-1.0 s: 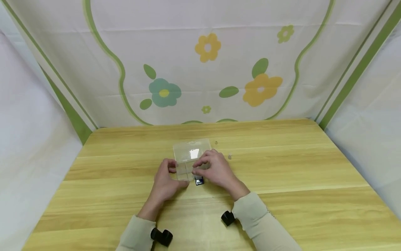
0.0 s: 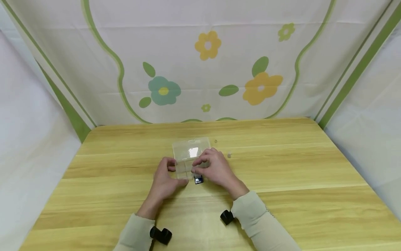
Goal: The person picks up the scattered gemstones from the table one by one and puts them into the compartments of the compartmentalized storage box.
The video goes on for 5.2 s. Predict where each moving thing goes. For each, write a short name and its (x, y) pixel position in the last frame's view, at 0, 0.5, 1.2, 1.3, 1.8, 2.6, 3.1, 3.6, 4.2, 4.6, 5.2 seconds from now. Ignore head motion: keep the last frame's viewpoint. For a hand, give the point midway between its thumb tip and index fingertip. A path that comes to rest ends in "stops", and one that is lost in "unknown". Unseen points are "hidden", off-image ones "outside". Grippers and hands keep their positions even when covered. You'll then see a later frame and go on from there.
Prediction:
right hand: (191, 171) (192, 171) (191, 171) (191, 171) (191, 170) (201, 162) (216, 156) (228, 153) stops

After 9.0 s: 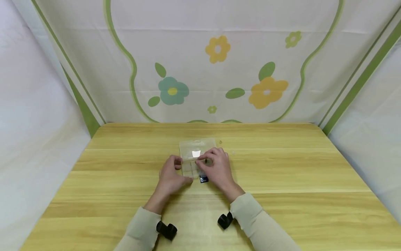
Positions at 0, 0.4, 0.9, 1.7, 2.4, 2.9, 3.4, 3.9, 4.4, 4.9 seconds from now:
right hand: (196, 163) (196, 163) (196, 163) (199, 160) (225, 148) (234, 149) (234, 152) (234, 151) stops

